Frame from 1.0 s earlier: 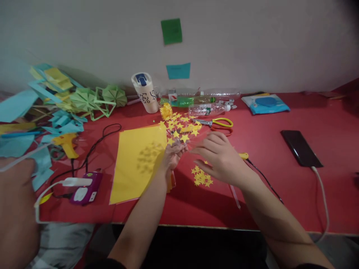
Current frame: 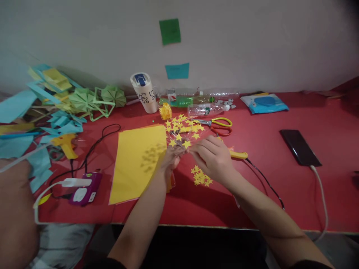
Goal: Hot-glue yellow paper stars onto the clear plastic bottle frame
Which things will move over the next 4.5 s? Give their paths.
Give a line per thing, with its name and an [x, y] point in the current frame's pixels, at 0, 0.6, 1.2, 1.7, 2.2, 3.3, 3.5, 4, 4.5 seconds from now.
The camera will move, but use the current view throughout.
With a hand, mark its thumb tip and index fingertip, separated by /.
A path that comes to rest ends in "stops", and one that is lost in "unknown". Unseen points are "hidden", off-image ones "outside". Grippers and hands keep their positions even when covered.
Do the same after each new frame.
right hand: [192, 150]/[188, 153] [190, 151]/[185, 150] [192, 153]/[188, 160] [189, 154]/[182, 153] [189, 152]/[185, 150] [188, 155]/[185, 153] [192, 157]/[187, 153] [191, 154]/[187, 156] [190, 152]/[185, 156]

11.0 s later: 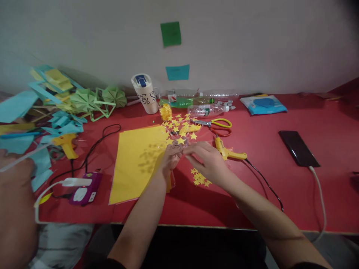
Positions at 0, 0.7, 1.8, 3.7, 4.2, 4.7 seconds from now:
right hand: [187, 154]/[183, 156] [190, 153]/[182, 154] [189, 156]/[180, 156] [192, 152]/[188, 153] [191, 159]/[189, 162] [191, 153]/[188, 155]

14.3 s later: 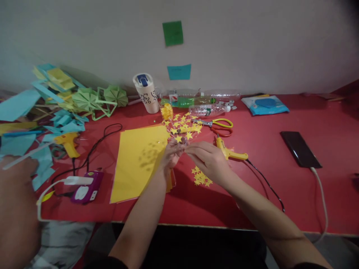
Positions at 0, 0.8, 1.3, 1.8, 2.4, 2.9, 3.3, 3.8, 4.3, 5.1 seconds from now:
right hand: [189, 152]/[183, 153] [191, 153]/[186, 154] [190, 155]/[186, 161] [190, 154]/[185, 155] [197, 155]/[189, 153] [191, 153]/[188, 159] [190, 154]/[186, 152] [194, 157]/[190, 159] [195, 149]/[191, 152] [193, 151]/[187, 149]

